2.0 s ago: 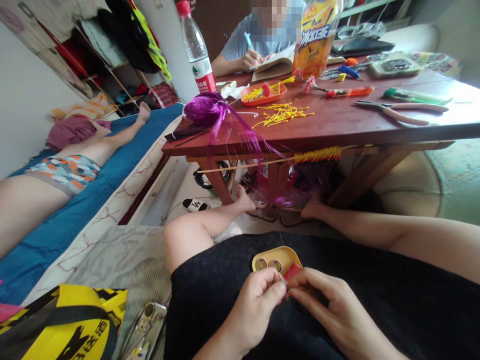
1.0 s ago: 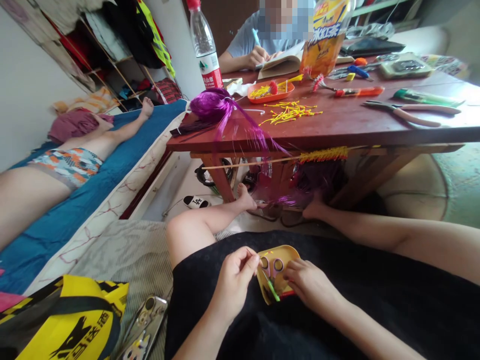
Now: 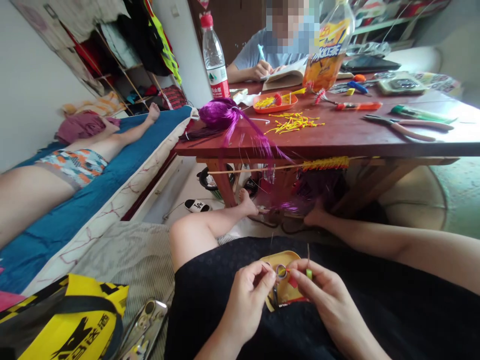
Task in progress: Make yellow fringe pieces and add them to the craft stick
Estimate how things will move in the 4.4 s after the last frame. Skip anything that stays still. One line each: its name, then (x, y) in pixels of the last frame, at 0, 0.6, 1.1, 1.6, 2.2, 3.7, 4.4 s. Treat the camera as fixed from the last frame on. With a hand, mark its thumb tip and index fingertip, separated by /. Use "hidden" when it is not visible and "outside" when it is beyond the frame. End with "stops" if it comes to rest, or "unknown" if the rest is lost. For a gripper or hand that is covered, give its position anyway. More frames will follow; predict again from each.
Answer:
green-handled hook tool: (309, 272) (314, 280) (290, 282) (291, 281) (292, 281) (334, 269) (334, 271)
wooden spool of red thread: (292, 283) (292, 283) (292, 283) (292, 283) (292, 283) (292, 283) (301, 276)
left hand: (279, 271)/(282, 285) (279, 275)/(282, 291) (274, 266)/(277, 278) (274, 266)/(278, 277) (275, 269)/(280, 279) (266, 275)/(271, 279) (294, 286)/(292, 277)
right hand: (290, 269)/(286, 276) (295, 273)/(291, 280) (306, 293)/(285, 279) (307, 292)/(287, 281) (306, 293)/(287, 281) (332, 260)/(325, 271) (328, 255)/(323, 272)

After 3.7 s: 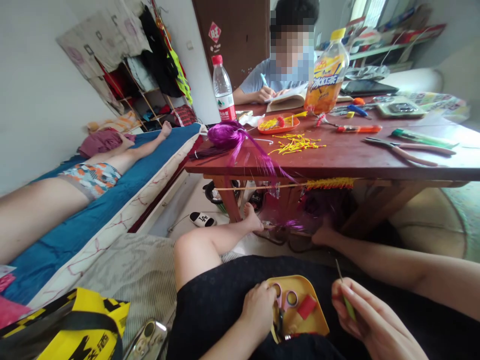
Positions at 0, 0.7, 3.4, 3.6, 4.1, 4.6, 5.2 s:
green-handled hook tool: (347, 300) (346, 302) outside outside outside outside outside
left hand: (274, 300)/(279, 305) (305, 315)/(303, 304) outside outside outside outside outside
right hand: (344, 290)/(337, 302) (339, 283)/(334, 302) outside unknown

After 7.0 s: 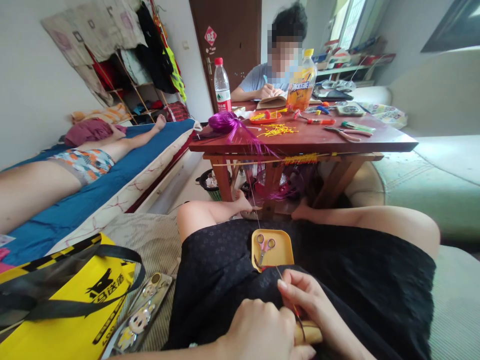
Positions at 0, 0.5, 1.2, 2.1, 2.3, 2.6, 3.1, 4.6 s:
green-handled hook tool: (283, 283) (288, 244) (294, 206) (275, 224) (270, 228) stops
small pink scissors: (264, 248) (264, 248) (264, 248) (264, 248) (262, 247) (288, 240) (278, 203) (271, 217)
wooden spool of red thread: (305, 334) (288, 285) (251, 224) (247, 218) (247, 216) stops
yellow fringe piece: hidden hidden (284, 217) (255, 213) (255, 215) (254, 223) (267, 225) (259, 237)
left hand: (316, 354)/(280, 332) (304, 320)/(276, 259) (247, 227)/(256, 226) (247, 216)/(242, 220) (245, 216)/(239, 219) (249, 213)/(247, 218) (266, 218)/(267, 229) (264, 227)/(262, 235)
right hand: (278, 279)/(292, 298) (308, 237)/(314, 254) (293, 204)/(295, 219) (277, 250)/(269, 252) (267, 243)/(261, 244) (298, 241)/(292, 240) (271, 214)/(279, 216) (269, 246)/(274, 264)

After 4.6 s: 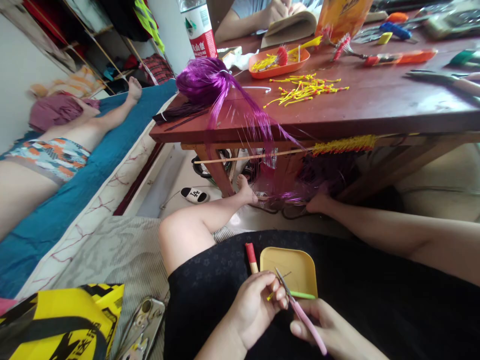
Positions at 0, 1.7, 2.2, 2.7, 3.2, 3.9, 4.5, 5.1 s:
small pink scissors: (299, 311) (337, 324) (283, 271) (289, 274) stops
red lighter: (283, 300) (283, 300) (283, 300) (284, 299) (289, 273) (285, 283) stops
yellow fringe piece: (271, 295) (244, 275) (247, 284) (251, 284) (262, 295) (267, 299) stops
left hand: (278, 274)/(275, 290) (248, 259)/(246, 273) (248, 261)/(249, 282) (250, 261)/(252, 281) (268, 271)/(265, 289) (275, 276)/(272, 295) stops
right hand: (290, 327)/(295, 334) (322, 322)/(330, 314) (292, 283)/(287, 284) (294, 303)/(284, 303) (294, 275)/(287, 283) (285, 267)/(292, 306) (286, 268)/(290, 303) (287, 270)/(291, 301)

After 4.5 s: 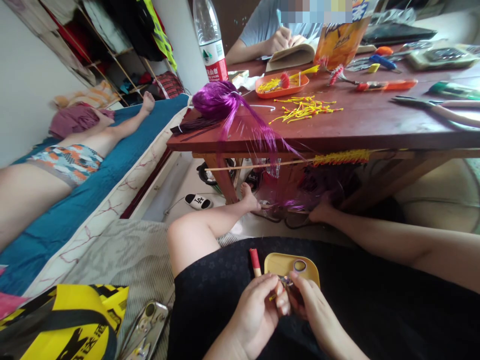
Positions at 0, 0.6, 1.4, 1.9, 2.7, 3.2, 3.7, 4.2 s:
red lighter: (289, 283) (289, 283) (290, 283) (290, 284) (291, 283) (295, 290) (299, 299) (299, 299)
yellow fringe piece: (272, 296) (273, 295) (273, 295) (272, 295) (272, 295) (266, 292) (282, 260) (288, 271)
left hand: (281, 274)/(278, 293) (282, 276)/(279, 294) (282, 275)/(279, 294) (281, 274)/(278, 293) (279, 273)/(276, 294) (268, 268)/(270, 290) (267, 263)/(270, 282) (280, 265)/(285, 278)

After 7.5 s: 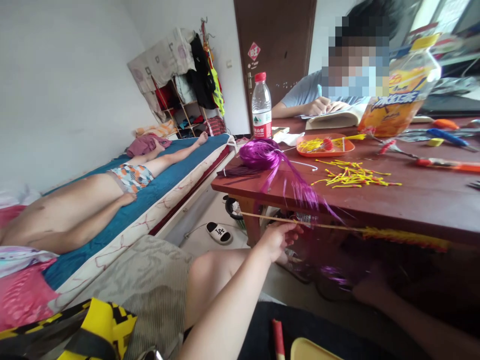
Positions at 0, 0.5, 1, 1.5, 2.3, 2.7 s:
right hand: (345, 273)/(340, 274) (331, 253)/(322, 264) (304, 243)/(291, 232) (277, 215)/(277, 192) (276, 210)/(274, 191) (280, 204)/(282, 189)

